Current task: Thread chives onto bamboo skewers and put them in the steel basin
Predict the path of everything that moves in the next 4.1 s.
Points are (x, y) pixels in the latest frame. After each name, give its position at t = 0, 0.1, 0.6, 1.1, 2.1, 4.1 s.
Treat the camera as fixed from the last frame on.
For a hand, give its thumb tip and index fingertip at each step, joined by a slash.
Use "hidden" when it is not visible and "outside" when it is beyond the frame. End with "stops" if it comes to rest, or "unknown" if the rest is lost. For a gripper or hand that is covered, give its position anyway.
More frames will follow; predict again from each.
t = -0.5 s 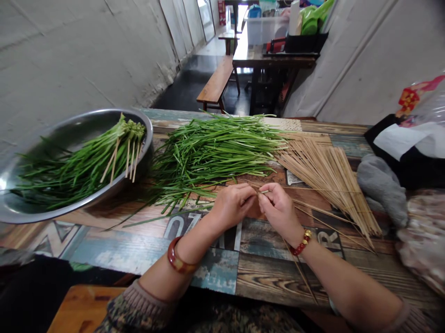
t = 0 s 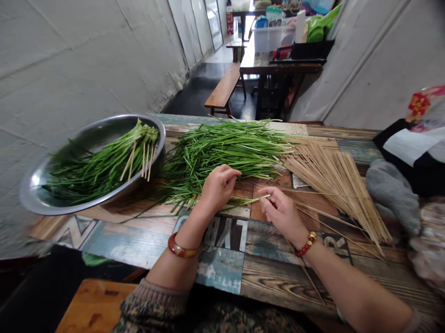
green chive stalk: (235, 202) (237, 203) (233, 203) (231, 203) (211, 205) (210, 203)
left hand: (236, 176)/(243, 176) (237, 181)/(245, 181) (226, 174)/(231, 173) (219, 184)/(221, 187) (256, 193)/(257, 195) (258, 194)/(255, 197)

